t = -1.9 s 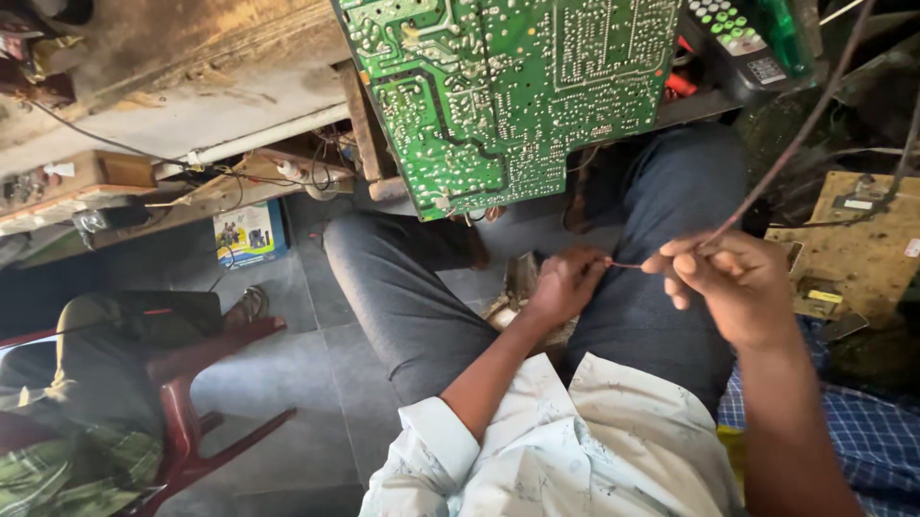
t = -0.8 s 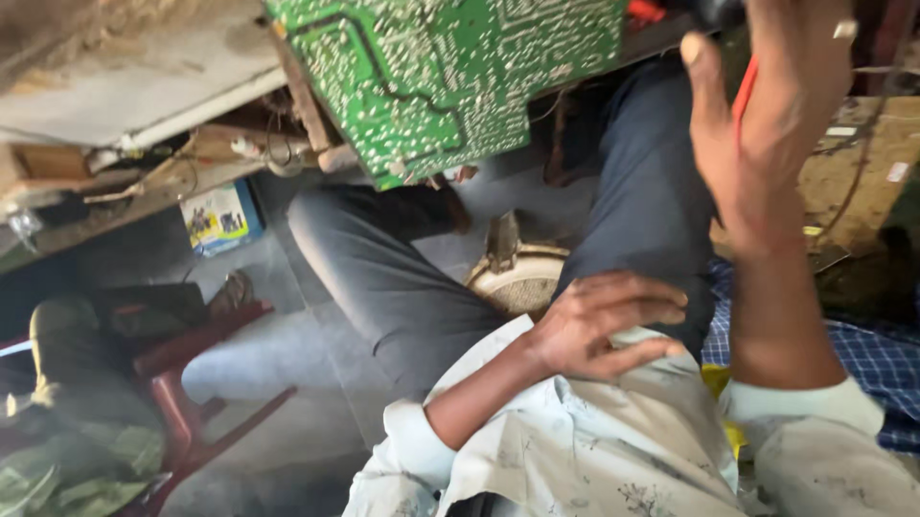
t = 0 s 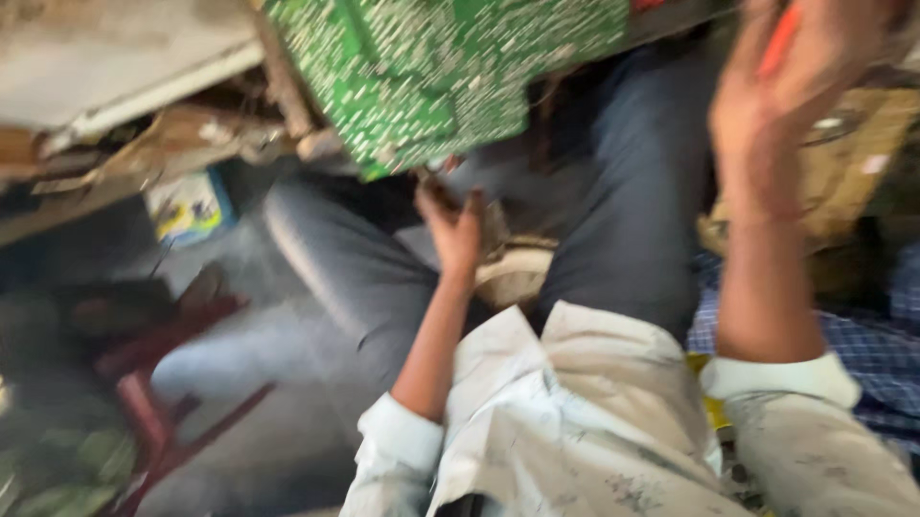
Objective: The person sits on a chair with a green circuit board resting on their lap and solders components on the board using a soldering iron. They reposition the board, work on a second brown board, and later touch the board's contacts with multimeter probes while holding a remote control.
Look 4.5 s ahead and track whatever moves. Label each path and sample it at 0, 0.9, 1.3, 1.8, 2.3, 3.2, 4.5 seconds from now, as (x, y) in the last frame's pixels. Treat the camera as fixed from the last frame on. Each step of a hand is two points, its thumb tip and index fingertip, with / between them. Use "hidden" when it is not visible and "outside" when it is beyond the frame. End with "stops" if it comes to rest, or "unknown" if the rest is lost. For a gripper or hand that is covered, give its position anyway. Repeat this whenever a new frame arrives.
red multimeter probe with lead: (778, 43) (710, 237) (660, 206) (654, 205) stops
black remote control with white and green buttons: hidden (643, 183) (605, 174) (598, 178) (599, 179) (595, 178) (592, 175)
small brown sensor board with wires: (446, 165) (525, 178) (518, 170) (510, 189) (530, 200) (552, 227) (549, 223)
left hand: (478, 190)/(436, 172) (504, 175)/(509, 169) (504, 171)/(511, 173) (494, 180)/(492, 182) (511, 188)/(523, 200) (531, 212)/(552, 215) (524, 208)/(549, 191)
right hand: outside (661, 235)/(685, 215) (623, 210)/(637, 192) (618, 211)/(630, 195) (619, 211)/(633, 191) (615, 204)/(629, 187) (616, 202)/(630, 184)

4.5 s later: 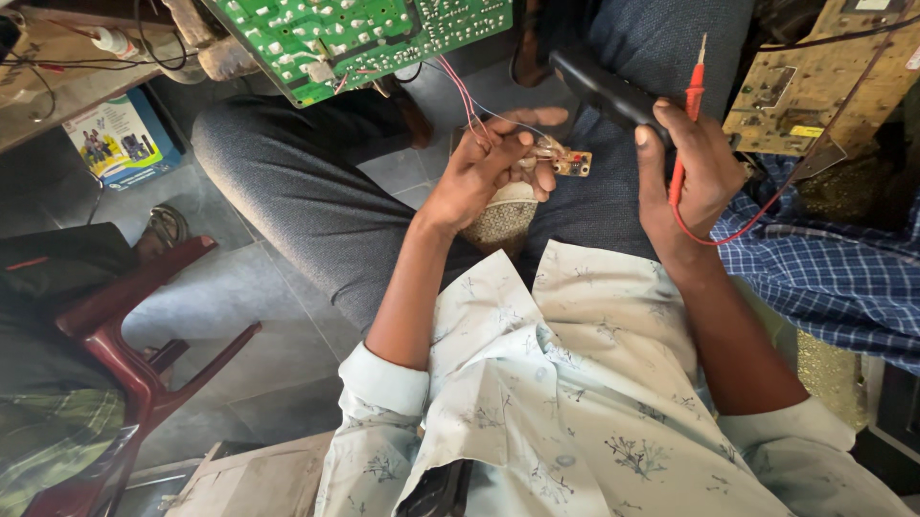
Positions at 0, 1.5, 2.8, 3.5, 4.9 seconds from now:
red multimeter probe with lead: (689, 122) (660, 148) hidden (457, 75) outside
black remote control with white and green buttons: (611, 92) (575, 111) (490, 125) (491, 142) (481, 157)
small brown sensor board with wires: (562, 159) (475, 90) (371, 73) (371, 73) hidden
left hand: (527, 139)/(557, 116) (474, 103)/(465, 83) (469, 107)/(485, 126) (475, 107)/(495, 115) (466, 111)/(487, 107)
right hand: (641, 127)/(660, 104) (612, 154)/(629, 132) (446, 416)/(413, 397) (429, 71)/(434, 10) outside

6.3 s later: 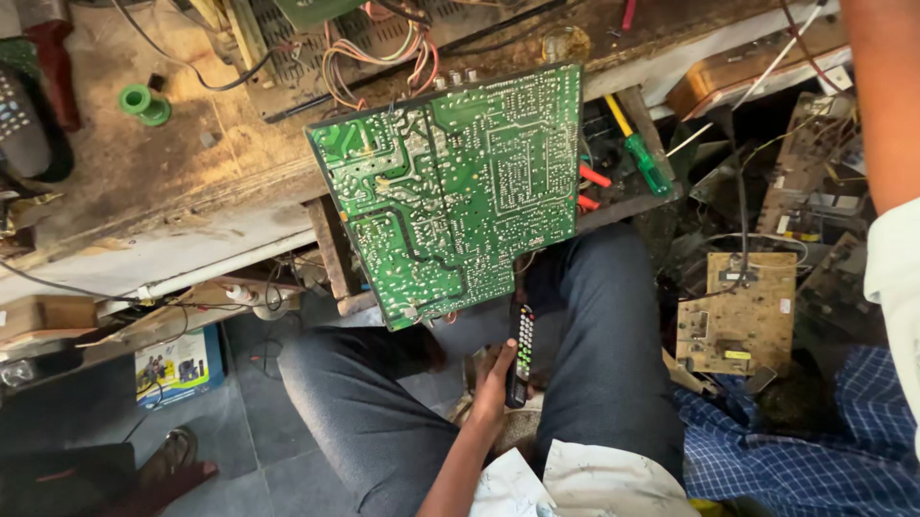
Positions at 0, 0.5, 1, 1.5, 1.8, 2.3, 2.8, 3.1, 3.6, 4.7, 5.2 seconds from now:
black remote control with white and green buttons: (522, 353) (521, 357) (528, 353) (521, 375) (521, 377) (513, 383) (512, 386) (513, 387) (516, 387) (486, 358) (502, 364)
left hand: (510, 342)/(518, 354) (510, 347)/(518, 360) (517, 344)/(526, 351) (512, 342)/(523, 348) (512, 343)/(524, 347) (506, 346)/(517, 340) (503, 349)/(518, 350) (504, 351)/(517, 349) (507, 349)/(520, 351) (469, 348)/(491, 329) (493, 359)/(503, 346)

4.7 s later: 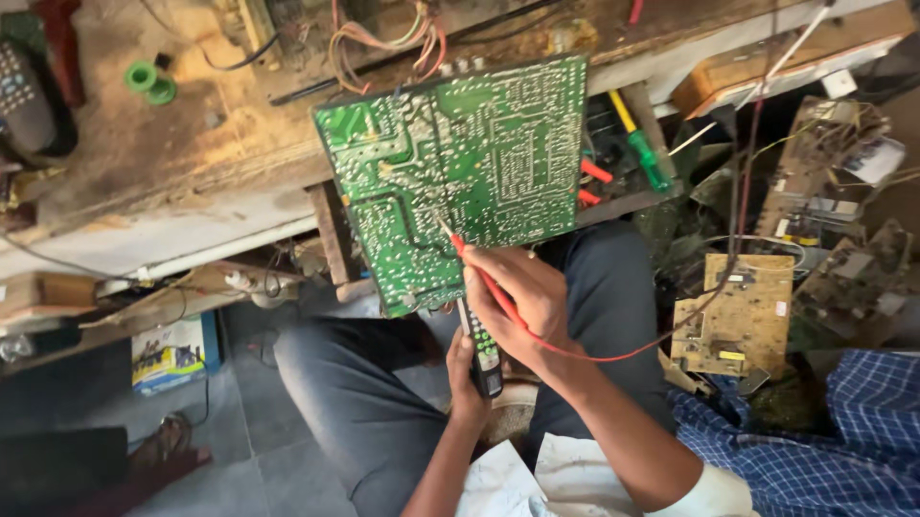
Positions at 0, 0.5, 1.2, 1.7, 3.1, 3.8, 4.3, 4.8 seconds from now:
red multimeter probe with lead: (486, 277) (492, 280) (514, 307) (497, 293) (480, 286) (493, 287) (496, 362) (485, 363)
black remote control with white and green buttons: (482, 348) (497, 355) (502, 373) (498, 372) (487, 379) (481, 370) stops
left hand: (465, 337)/(487, 320) (488, 350)/(498, 338) (498, 376)/(512, 370) (501, 376)/(500, 362) (482, 371)/(503, 373) (478, 369)/(502, 374) (476, 369)/(486, 357) (471, 366)/(475, 351)
right hand: (470, 268)/(472, 250) (477, 272)/(477, 255) (481, 270)/(484, 270) (477, 272)/(472, 258) (460, 273)/(459, 248) (470, 279)/(473, 254) (468, 340)/(461, 326) (461, 346)/(457, 328)

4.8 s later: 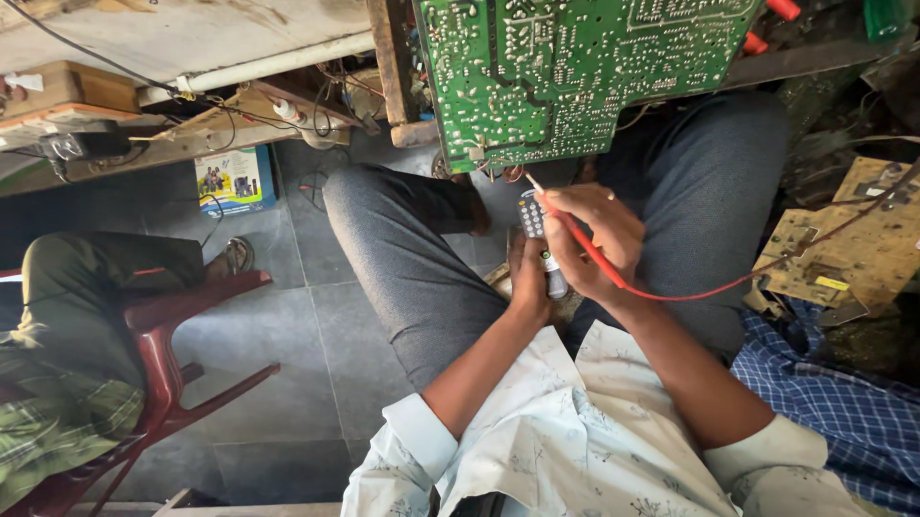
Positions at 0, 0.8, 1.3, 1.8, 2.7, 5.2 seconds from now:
red multimeter probe with lead: (578, 234) (536, 226) (536, 225) (533, 217) (535, 217) hidden
left hand: (539, 237)/(544, 223) (536, 228)/(551, 218) (534, 226)/(547, 216) (533, 225)/(549, 206) (520, 224)/(525, 200) (533, 232)/(535, 224)
right hand: (554, 213)/(556, 193) (506, 206)/(504, 188) (504, 206)/(503, 183) (503, 203)/(504, 176) (499, 201)/(499, 174) outside

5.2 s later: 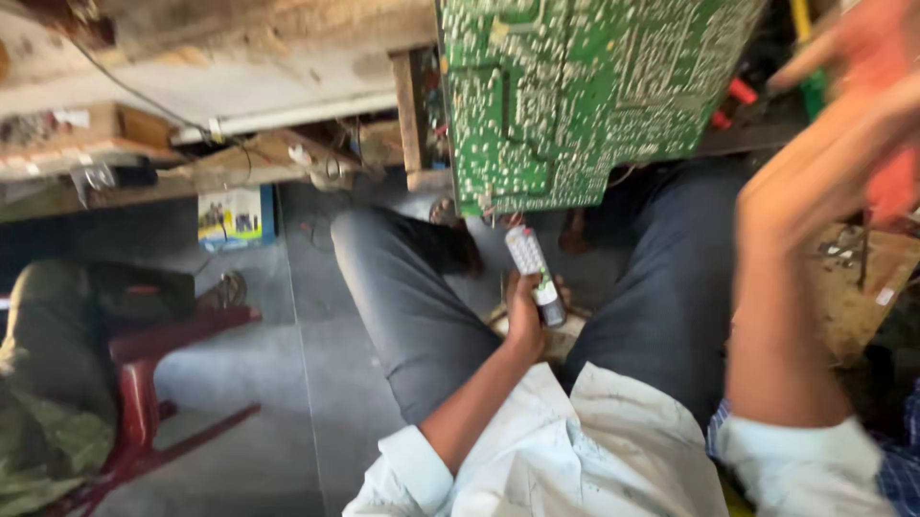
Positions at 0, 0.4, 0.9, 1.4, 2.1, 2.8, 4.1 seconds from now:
red multimeter probe with lead: hidden (548, 270) (534, 267) (532, 263) (532, 249) (527, 245) (526, 254)
black remote control with white and green buttons: (535, 274) (520, 255) (537, 264) (541, 265) (538, 257) hidden (508, 223)
left hand: (536, 277)/(538, 270) (534, 269)/(537, 258) (532, 266)/(542, 255) (534, 270)/(544, 263) (537, 256)/(537, 244) (531, 254)/(543, 245) (534, 262)/(541, 239)
right hand: (862, 50)/(882, 5) (525, 254)/(527, 234) (508, 251)/(511, 232) (510, 255)/(512, 234) (506, 240)/(506, 217) (502, 234)/(502, 209) (498, 244)/(501, 219)

